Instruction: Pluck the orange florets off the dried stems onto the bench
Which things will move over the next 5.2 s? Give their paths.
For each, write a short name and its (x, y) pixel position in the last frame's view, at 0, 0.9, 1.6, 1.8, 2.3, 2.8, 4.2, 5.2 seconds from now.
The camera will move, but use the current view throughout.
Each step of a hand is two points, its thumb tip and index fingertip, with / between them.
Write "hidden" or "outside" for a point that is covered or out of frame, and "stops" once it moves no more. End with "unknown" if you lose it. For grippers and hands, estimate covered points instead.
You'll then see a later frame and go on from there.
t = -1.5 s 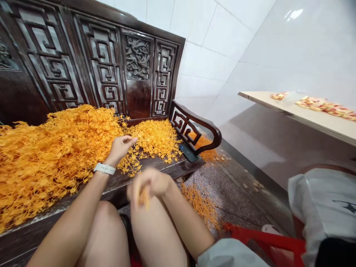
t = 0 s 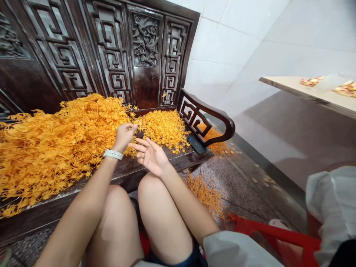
orange flower sprig: (132, 142) (140, 155) (143, 158) (142, 159) (137, 161) (138, 148) (156, 149) (144, 131)
left hand: (139, 124)/(136, 130) (154, 143)/(147, 147) (156, 151)/(150, 155) (157, 151)/(148, 155) (150, 138)/(148, 144) (142, 121)/(146, 126) (162, 133)/(160, 137) (148, 121)/(148, 121)
right hand: (147, 135)/(137, 140) (151, 138)/(151, 136) (154, 139)/(156, 144) (153, 144)/(158, 146) (168, 133)/(168, 139) (157, 130)/(156, 128) (159, 138)/(163, 143) (145, 133)/(149, 127)

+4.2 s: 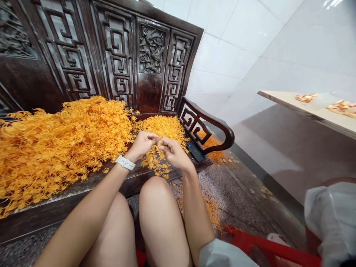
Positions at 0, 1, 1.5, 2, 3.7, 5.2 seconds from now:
orange flower sprig: (156, 156) (145, 138) (132, 134) (136, 141) (134, 145) (148, 148)
left hand: (162, 141)/(160, 145) (149, 129)/(149, 128) (133, 124)/(130, 126) (141, 128)/(139, 131) unknown
right hand: (159, 146)/(163, 151) (145, 140)/(149, 135) (133, 193)/(135, 196) (152, 134)/(144, 134) (141, 146)/(141, 146) (154, 143)/(159, 137)

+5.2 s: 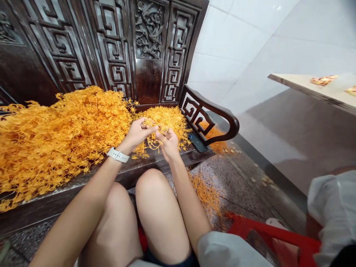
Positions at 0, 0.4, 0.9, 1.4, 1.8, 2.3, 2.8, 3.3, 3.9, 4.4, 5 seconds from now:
orange flower sprig: (149, 139) (153, 141) (154, 149) (154, 156) (156, 155) (155, 155) (139, 151) (143, 149) (148, 149) (153, 149) (155, 150)
left hand: (161, 128)/(154, 124) (163, 129)/(157, 132) (167, 131)/(161, 134) (170, 135)/(163, 138) (169, 129)/(162, 135) (168, 127)/(159, 134) (143, 112)/(143, 120) (149, 118)/(149, 124) (153, 118)/(152, 127) (158, 116)/(160, 123) (160, 119)/(160, 124)
right hand: (155, 133)/(160, 127) (162, 127)/(164, 125) (169, 124)/(165, 130) unknown

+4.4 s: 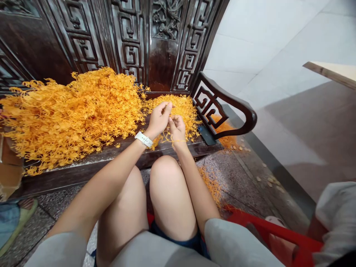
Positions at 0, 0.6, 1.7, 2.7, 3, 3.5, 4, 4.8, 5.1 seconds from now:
orange flower sprig: (164, 136) (166, 137) (178, 148) (172, 149) (174, 146) (169, 171) (189, 145) (173, 113) (165, 116)
right hand: (168, 116)/(170, 120) (173, 116)/(174, 119) (185, 124)/(181, 131) (180, 128)/(175, 135) (178, 129)/(175, 137) (159, 185)/(151, 185) (219, 112)/(209, 112) (176, 117)/(175, 122) (171, 118)/(170, 126)

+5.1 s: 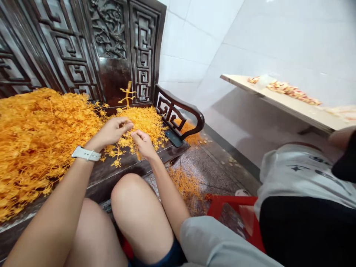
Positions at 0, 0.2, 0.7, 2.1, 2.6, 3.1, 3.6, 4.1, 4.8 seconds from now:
orange flower sprig: (125, 130) (118, 140) (101, 141) (118, 128) (124, 136) (125, 132) (133, 128) (99, 111) (100, 121)
left hand: (137, 125)/(131, 131) (134, 137)/(128, 138) (107, 134)/(105, 137) (128, 133)/(125, 132) (137, 134)/(132, 134) (138, 134)/(130, 132) (141, 116)/(137, 124) (117, 106)/(114, 114) (120, 118)/(115, 119)
right hand: (131, 131)/(133, 138) (130, 130)/(135, 136) (107, 185)/(119, 180) (139, 121)/(134, 122) (146, 123)/(137, 135) (145, 118)/(135, 131) (146, 112)/(137, 124) (134, 169)/(141, 164) (133, 111)/(129, 115)

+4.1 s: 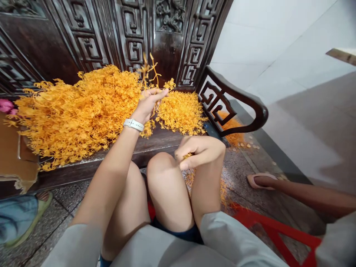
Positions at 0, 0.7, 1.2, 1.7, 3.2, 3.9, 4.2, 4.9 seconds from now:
orange flower sprig: (152, 90) (151, 100) (158, 101) (135, 100) (163, 89) (170, 92) (172, 90) (183, 113)
left hand: (169, 87)/(164, 95) (169, 100)/(163, 101) (171, 103)/(160, 110) (140, 86)/(141, 94) (174, 98)/(170, 94) (182, 101)/(178, 96) (185, 95)/(180, 96) (185, 107)/(183, 110)
right hand: (181, 153)/(185, 150) (182, 94)/(175, 99) (171, 94)/(173, 97) (239, 97)/(233, 93) (173, 100)/(173, 103) (180, 98)/(179, 104) (193, 96)/(188, 109) (194, 92)/(190, 109)

